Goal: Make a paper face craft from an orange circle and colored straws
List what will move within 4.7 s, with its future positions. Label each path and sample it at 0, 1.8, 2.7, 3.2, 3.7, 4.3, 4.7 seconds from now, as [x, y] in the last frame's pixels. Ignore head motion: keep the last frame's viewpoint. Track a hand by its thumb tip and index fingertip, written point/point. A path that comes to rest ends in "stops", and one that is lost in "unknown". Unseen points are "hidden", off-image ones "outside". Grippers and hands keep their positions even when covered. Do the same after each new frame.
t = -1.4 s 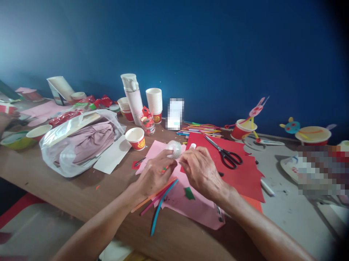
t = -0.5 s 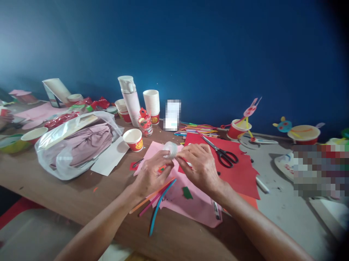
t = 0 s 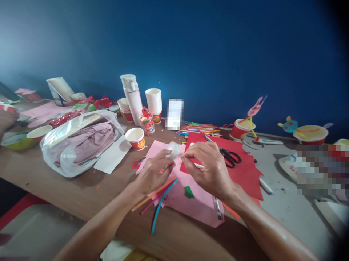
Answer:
roll of white tape: [174, 149] [167, 143] stops
right hand: [186, 157]/[185, 162] [190, 151]/[188, 138] [180, 155]/[178, 157] [177, 160]/[179, 166] [187, 149]/[186, 152] stops

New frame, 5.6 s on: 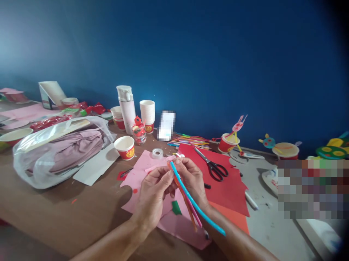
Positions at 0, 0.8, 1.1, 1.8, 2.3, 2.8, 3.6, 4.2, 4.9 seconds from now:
bunch of colored straws: [188, 200] [182, 203] [179, 202] [178, 202] [175, 194] [177, 191] [172, 192] [168, 188] [166, 189]
left hand: [174, 170]/[175, 176] [172, 171]/[172, 176] [171, 170]/[170, 177] [171, 170]/[169, 177] [170, 168]/[168, 175] [169, 168]/[167, 173] [167, 165]/[169, 166] [163, 163]/[168, 165] [165, 166]/[165, 169]
right hand: [178, 160]/[174, 165] [174, 165]/[174, 170] [173, 165]/[173, 170] [173, 166]/[172, 170] [171, 167]/[169, 168] [175, 163]/[172, 167] [169, 168]/[166, 170] [166, 169]/[166, 171] [165, 170]/[165, 171]

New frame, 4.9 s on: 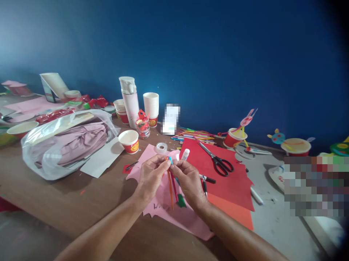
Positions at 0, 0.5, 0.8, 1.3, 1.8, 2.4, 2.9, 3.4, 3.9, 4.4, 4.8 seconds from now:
bunch of colored straws: [173, 184] [172, 181] [173, 187] [176, 186] [171, 185] [170, 186] [173, 184] [177, 189] [178, 191] [176, 186] [178, 188]
left hand: [171, 161]/[171, 164] [173, 162]/[172, 164] [176, 166]/[175, 168] [181, 168]/[182, 163] [178, 166]/[180, 164] [178, 166]/[179, 166] [157, 159]/[159, 156] [159, 174]/[152, 171] [157, 173]/[152, 169] [155, 165]/[152, 165] [155, 160]/[153, 156]
right hand: [171, 165]/[170, 166] [179, 156]/[176, 154] [175, 163]/[174, 164] [180, 159]/[179, 163] [182, 154]/[176, 156] [177, 160]/[175, 162] [181, 157]/[178, 159] [184, 159]/[182, 162] stops

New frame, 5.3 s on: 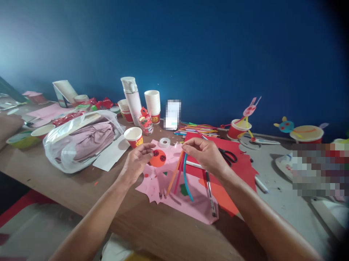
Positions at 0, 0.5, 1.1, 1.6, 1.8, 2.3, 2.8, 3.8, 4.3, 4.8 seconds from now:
bunch of colored straws: [179, 174] [182, 176] [182, 179] [180, 185] [175, 185] [176, 185] [176, 187] [175, 192] [174, 192] [157, 159]
orange paper circle face: [158, 158] hidden hidden [158, 166] [156, 165] [156, 165] [156, 166] [153, 168] [149, 161] [148, 155]
right hand: [183, 147]/[182, 149] [183, 149]/[182, 152] [181, 152]/[181, 157] [177, 157]/[178, 160] [174, 159]/[175, 162] [175, 158]/[176, 162] [175, 159]/[175, 162] [173, 163]/[172, 163] [172, 164]/[172, 162] [180, 190]/[188, 192]

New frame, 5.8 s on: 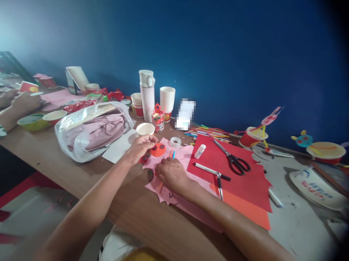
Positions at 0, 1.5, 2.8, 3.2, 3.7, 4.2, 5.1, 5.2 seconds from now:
orange paper circle face: [158, 149] [160, 150] [164, 154] [162, 152] [156, 151] [156, 152] [191, 178] [191, 178]
left hand: [156, 145]/[157, 142] [157, 145]/[158, 142] [161, 148]/[161, 145] [158, 146]/[158, 143] [153, 146]/[153, 142] [153, 146]/[152, 144] [185, 166]/[191, 167] [187, 163]/[191, 165]
right hand: [158, 171]/[159, 172] [151, 173]/[150, 172] [152, 171]/[152, 169] [151, 171]/[151, 168] [151, 174]/[151, 171] unknown

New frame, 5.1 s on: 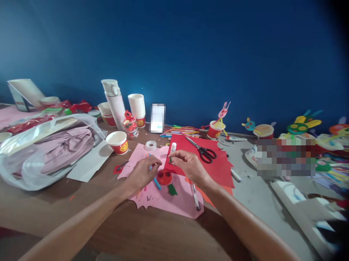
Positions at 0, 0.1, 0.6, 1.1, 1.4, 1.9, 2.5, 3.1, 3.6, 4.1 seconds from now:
small green paper cutout: [170, 159] [169, 160] [165, 163] [156, 162] [161, 165] [162, 166] [159, 162] [161, 163] [159, 167] [161, 164]
left hand: [158, 167]/[164, 167] [159, 164]/[163, 164] [164, 162]/[165, 162] [158, 162]/[155, 164] [161, 166]/[159, 167] [160, 162]/[159, 170] [158, 161]/[155, 168] [159, 160]/[160, 168] [160, 163]/[159, 170] [159, 163]/[159, 165]
right hand: [171, 159]/[168, 159] [170, 160]/[166, 159] [167, 161]/[167, 157] [167, 159]/[164, 160] [162, 167]/[163, 169] [163, 168]/[165, 170] [163, 162]/[162, 167] [163, 163]/[165, 169] [160, 164]/[163, 173] [163, 164]/[166, 171]

